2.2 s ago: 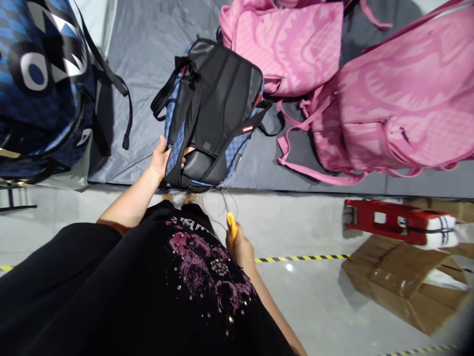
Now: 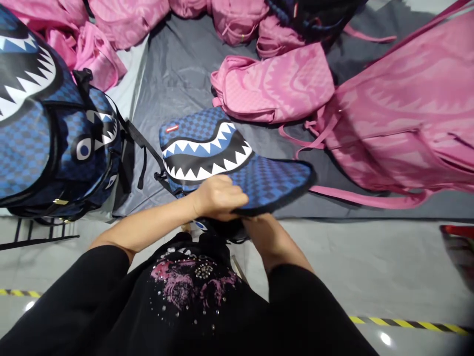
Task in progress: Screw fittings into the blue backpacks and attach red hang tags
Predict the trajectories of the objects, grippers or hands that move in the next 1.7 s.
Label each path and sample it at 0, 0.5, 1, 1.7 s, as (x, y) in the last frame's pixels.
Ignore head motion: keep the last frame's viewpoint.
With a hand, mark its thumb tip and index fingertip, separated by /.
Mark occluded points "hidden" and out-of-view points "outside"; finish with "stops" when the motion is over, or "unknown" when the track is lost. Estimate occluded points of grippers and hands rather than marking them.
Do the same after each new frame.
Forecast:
yellow air blow gun: hidden hidden (257, 192) (236, 201)
blue checkered shark backpack: (222, 168) (200, 161) (189, 155) (203, 158)
left hand: (246, 209)/(234, 202) (188, 155)/(180, 165) (172, 136)/(174, 152) (196, 136)/(192, 150)

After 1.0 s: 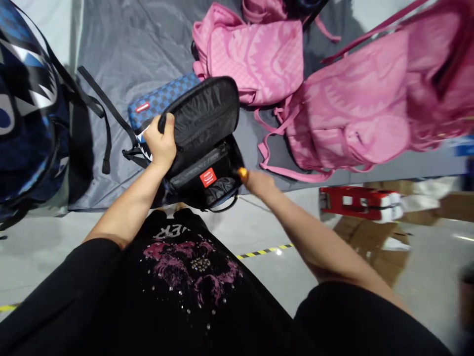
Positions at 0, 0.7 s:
yellow air blow gun: (243, 175) (224, 184)
blue checkered shark backpack: (189, 138) (205, 143)
left hand: (169, 111)/(166, 132) (201, 114)/(188, 131)
right hand: (238, 186)/(243, 187) (220, 179)/(217, 185)

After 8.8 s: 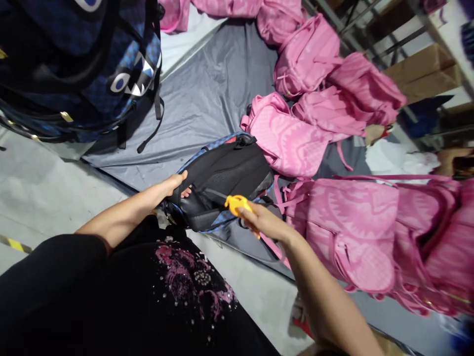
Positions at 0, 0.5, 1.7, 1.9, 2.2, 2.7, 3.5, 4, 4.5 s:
yellow air blow gun: (238, 206) (269, 213) (234, 261) (227, 245) (224, 233) (228, 239) (200, 258) (206, 252) (210, 253)
blue checkered shark backpack: (221, 183) (225, 185) (236, 184) (237, 182) (241, 184) (242, 179) (242, 185) (252, 185) (241, 179)
left hand: (187, 167)/(191, 189) (205, 205)/(199, 184) (202, 183)/(203, 181) (200, 179)/(205, 186) (203, 173)/(212, 189) (199, 170)/(212, 189) (212, 185)/(210, 190) (231, 216)/(249, 205) (208, 245)/(208, 239)
right hand: (239, 200)/(238, 198) (270, 213)/(266, 211) (235, 268)/(236, 267) (224, 253)/(227, 253) (220, 237)/(223, 238) (224, 244)/(226, 245) (196, 262)/(196, 263) (201, 259)/(204, 255) (206, 256)/(206, 253)

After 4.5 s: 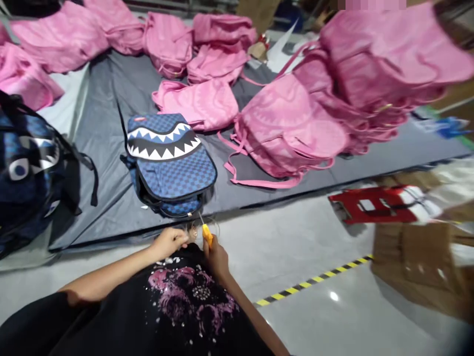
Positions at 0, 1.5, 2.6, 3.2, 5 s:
yellow air blow gun: (207, 235) (214, 192) hidden (200, 201) (171, 197)
blue checkered shark backpack: (170, 163) (170, 170) (174, 170) (177, 162) (124, 192)
left hand: (187, 230)/(187, 226) (170, 163)/(168, 171) (171, 157)/(168, 165) (182, 159)/(176, 164) (96, 210)/(81, 206)
right hand: (205, 241)/(207, 238) (208, 195)/(214, 193) unknown

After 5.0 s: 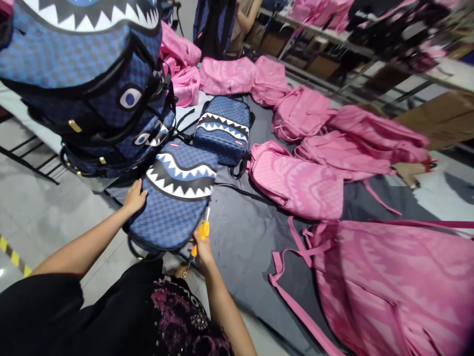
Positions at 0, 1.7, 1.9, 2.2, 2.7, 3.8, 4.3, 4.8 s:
yellow air blow gun: (203, 231) hidden outside (284, 348) (263, 274) outside outside (228, 335)
blue checkered shark backpack: (224, 129) (262, 273) (253, 260) (252, 252) (243, 247) (250, 243) (253, 242) (259, 247)
left hand: (150, 192)/(145, 180) (311, 232)/(307, 213) (238, 275)/(245, 242) (210, 260)/(213, 235) (206, 227)/(208, 248) (241, 280)/(246, 277) (252, 292)/(258, 283) (208, 237)/(212, 235)

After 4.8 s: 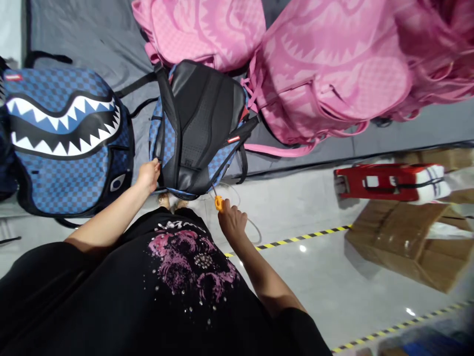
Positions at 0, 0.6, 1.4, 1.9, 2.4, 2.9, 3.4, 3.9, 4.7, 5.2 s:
yellow air blow gun: (218, 203) (215, 195) (222, 174) (224, 177) (220, 216) (199, 205) (227, 205) (220, 204) (218, 170) (214, 184)
blue checkered shark backpack: (199, 129) (199, 121) (202, 115) (201, 110) (201, 116) (199, 119) (233, 114) (194, 131) (226, 121) (197, 107)
left hand: (156, 159)/(159, 155) (166, 146)/(178, 151) (152, 139)/(176, 144) (150, 138)/(177, 147) (155, 139)/(180, 150) (189, 182)/(195, 162) (215, 148)/(215, 130) (201, 210)/(205, 180) (259, 143)/(246, 145) (204, 84)/(197, 100)
right hand: (223, 212)/(225, 208) (215, 201)/(222, 192) (222, 178)/(226, 175) (224, 185)/(228, 182) (216, 217)/(217, 215) (197, 211)/(197, 211) (213, 206)/(218, 201) (216, 203)/(213, 206) (223, 167)/(221, 166) (211, 175)/(215, 172)

